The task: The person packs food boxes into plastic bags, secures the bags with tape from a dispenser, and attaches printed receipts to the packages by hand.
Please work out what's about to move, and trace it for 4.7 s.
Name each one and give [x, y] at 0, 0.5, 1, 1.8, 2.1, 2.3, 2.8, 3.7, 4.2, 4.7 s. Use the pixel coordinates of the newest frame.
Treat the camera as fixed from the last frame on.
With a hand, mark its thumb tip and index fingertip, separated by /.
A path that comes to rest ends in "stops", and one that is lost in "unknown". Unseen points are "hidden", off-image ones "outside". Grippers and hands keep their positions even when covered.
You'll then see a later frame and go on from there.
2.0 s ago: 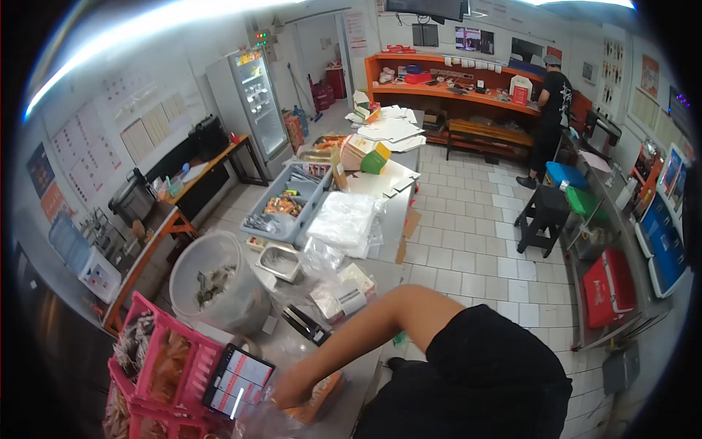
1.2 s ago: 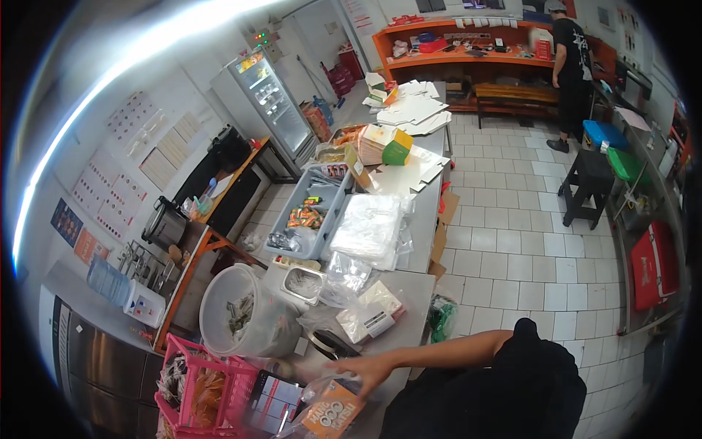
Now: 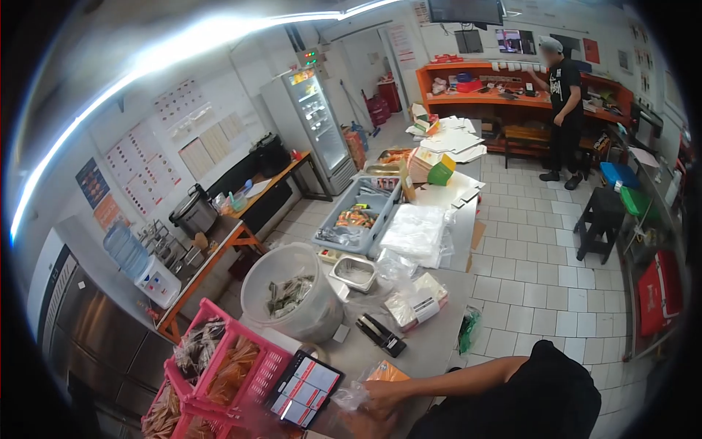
clear bag of orange and blue food boxes: [380, 386] [380, 385] [384, 381] [374, 360] [383, 345] [378, 334] [423, 314] [385, 374] [381, 370] hidden
left hand: [390, 415]/[367, 401] [386, 403]/[365, 390] [374, 393]/[359, 379] [325, 383]/[331, 388] [338, 375]/[340, 374] [342, 378]/[337, 380] [386, 328]/[381, 324] [384, 390]/[374, 396] [380, 385]/[371, 390] unknown
right hand: [359, 416]/[340, 404] [340, 402]/[338, 388] [347, 415]/[352, 406] [423, 361]/[404, 360] [422, 340]/[429, 348] [425, 327]/[410, 304] [402, 325]/[403, 349] [353, 255]/[354, 255] [354, 282]/[353, 283] [351, 266]/[352, 266]

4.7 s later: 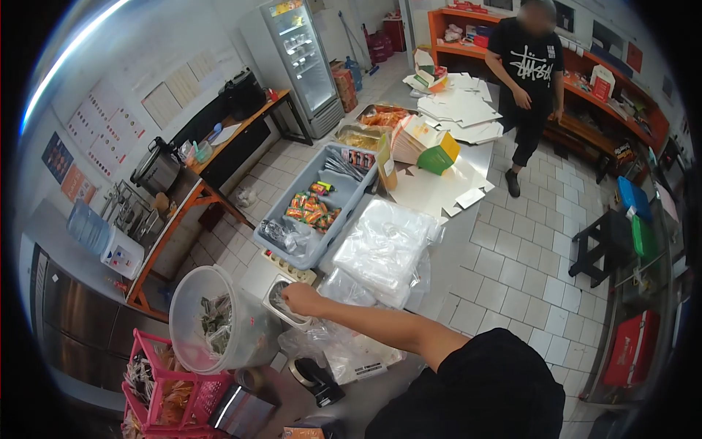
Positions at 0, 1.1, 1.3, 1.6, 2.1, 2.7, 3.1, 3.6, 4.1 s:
right hand: [287, 300]/[289, 298] [364, 398]/[364, 389] [362, 395]/[363, 386] [346, 400]/[345, 391] [311, 437]/[310, 429] outside outside outside [345, 436]/[345, 432]

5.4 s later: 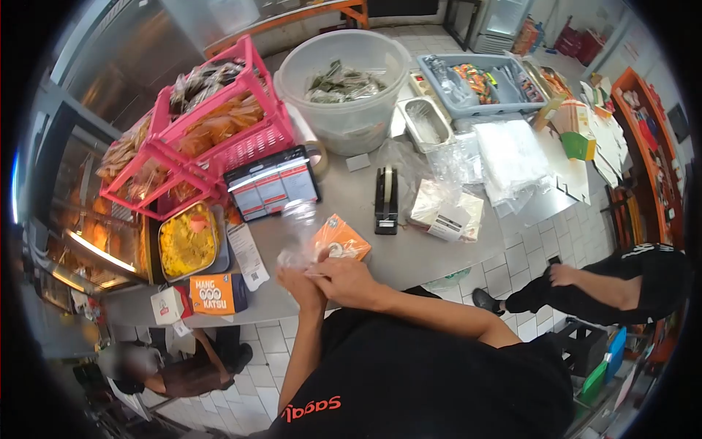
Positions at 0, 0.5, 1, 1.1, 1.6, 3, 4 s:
clear bag of orange and blue food boxes: [335, 246] [333, 254] [332, 260] [331, 260] [321, 269] [305, 264] [305, 252]
left hand: [319, 259]/[308, 259] [329, 252]/[324, 239] [299, 221]/[301, 217] [290, 221]/[297, 218] [271, 235]/[274, 245] [319, 254]/[311, 243] [317, 256]/[314, 258]
right hand: [315, 278]/[313, 270] [371, 277]/[360, 259] [374, 283]/[369, 253] [372, 286]/[354, 260] [348, 255]/[338, 229] [341, 256]/[339, 255] [321, 261]/[325, 255]

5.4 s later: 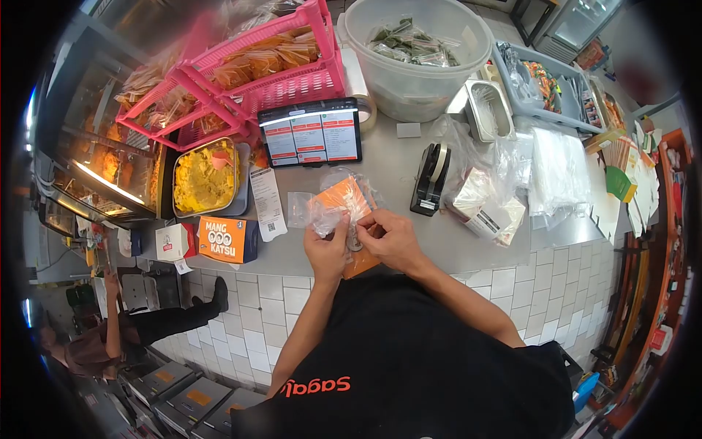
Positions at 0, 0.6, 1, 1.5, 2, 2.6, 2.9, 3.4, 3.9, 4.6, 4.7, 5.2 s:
long printed receipt: [268, 203] [268, 203] [268, 203] [279, 213] [270, 240] [267, 241] [269, 240] [268, 239] [270, 239] [268, 237] [263, 238] [275, 242]
left hand: [346, 217]/[335, 209] [349, 227]/[345, 215] [346, 213]/[341, 202] [299, 242]/[293, 225] [289, 264]/[278, 235] [290, 268]/[269, 228] [291, 270]/[269, 228] [291, 275]/[270, 227] unknown
right hand: [360, 230]/[363, 224] [358, 213]/[357, 213] [362, 239]/[362, 235] [363, 252]/[366, 241] [275, 260]/[277, 258] [277, 249]/[281, 248] [282, 254]/[285, 251] [280, 250]/[284, 249] [288, 245]/[290, 244] [283, 253]/[287, 251] [276, 263]/[278, 259] [330, 276]/[356, 236]

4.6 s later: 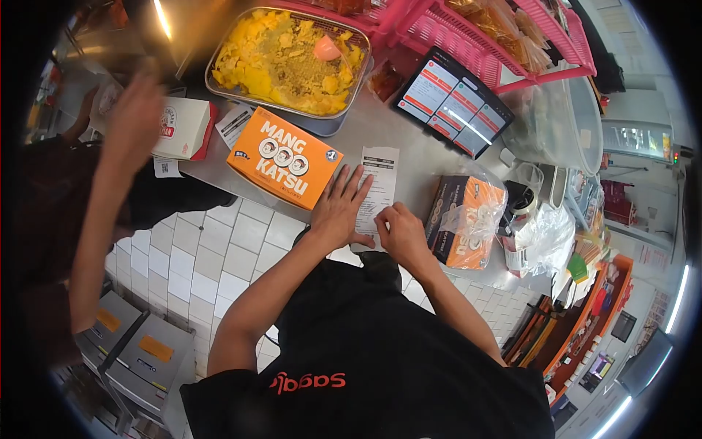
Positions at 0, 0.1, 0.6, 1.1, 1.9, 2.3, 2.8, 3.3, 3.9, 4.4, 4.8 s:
clear bag of orange and blue food boxes: [465, 222] [465, 222] [473, 225] [462, 174] [462, 174] [462, 174] [462, 174] [462, 174] [457, 184] [470, 186] [470, 186]
long printed receipt: [376, 193] [377, 195] [381, 202] [483, 279] [490, 248] [471, 258] [470, 302] [455, 232] [445, 215] [462, 226] [452, 246]
black tape dispenser: [518, 206] [518, 206] [518, 206] [518, 206] [518, 206] [518, 206] [518, 206] [518, 206] [518, 206] [512, 217] [506, 216]
left hand: [370, 245]/[368, 176] [370, 245]/[368, 176] [378, 195]/[374, 161] [492, 272]/[493, 236] [491, 256]/[491, 258] [507, 244]/[494, 250] [512, 250]/[505, 245] [419, 166]/[417, 159] [419, 188]/[410, 195] [437, 248]/[432, 244] [438, 277]/[436, 272]
right hand: [381, 219]/[385, 219] [384, 233]/[385, 229] [461, 274]/[495, 246] [517, 229]/[515, 228] [498, 291]/[488, 291] [468, 297]/[458, 300] [475, 303]/[469, 304] [480, 247]/[478, 247] [458, 220]/[450, 224] [517, 231]/[509, 233] [490, 235]/[483, 236]

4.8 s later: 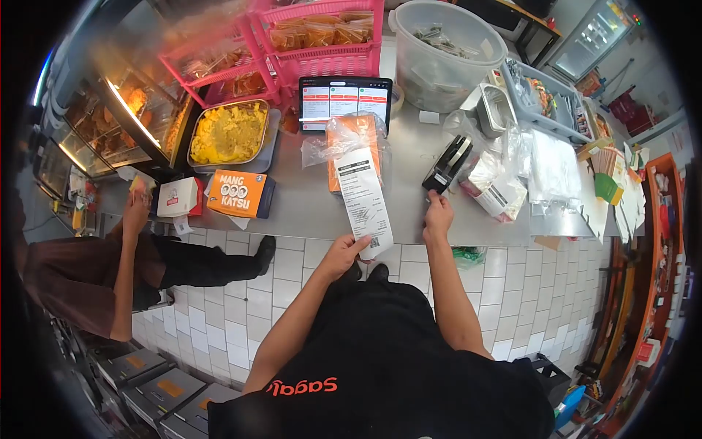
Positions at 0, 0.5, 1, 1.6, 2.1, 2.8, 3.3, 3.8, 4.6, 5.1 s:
clear bag of orange and blue food boxes: [353, 149] [353, 149] [353, 149] [378, 177] [478, 222] [534, 252] [474, 220] [511, 187] [544, 177] [544, 177]
long printed receipt: [364, 203] [365, 202] [365, 199] [381, 196] [471, 247] [544, 258] [487, 236] [516, 205] [551, 195] [551, 195]
loose clear plastic bag: [466, 132] [466, 132] [466, 132] [466, 132] [466, 132] [466, 132] [476, 154] [522, 171] [524, 170] [560, 167]
left hand: [368, 237]/[375, 238] [370, 237]/[380, 242] [342, 167]/[324, 160] [387, 127]/[377, 128] [505, 158]/[510, 157] [554, 232]/[546, 235] [481, 224]/[454, 216] [515, 176]/[499, 167] [655, 271]/[657, 251] [521, 228]/[517, 215]
right hand: [434, 188]/[430, 193] [383, 254]/[379, 263] [378, 250]/[377, 259] [386, 239]/[385, 246] [492, 230]/[488, 220] [540, 236]/[521, 224] [514, 187]/[520, 166] [541, 203]/[545, 196] [557, 184]/[557, 181] [604, 136]/[601, 138]

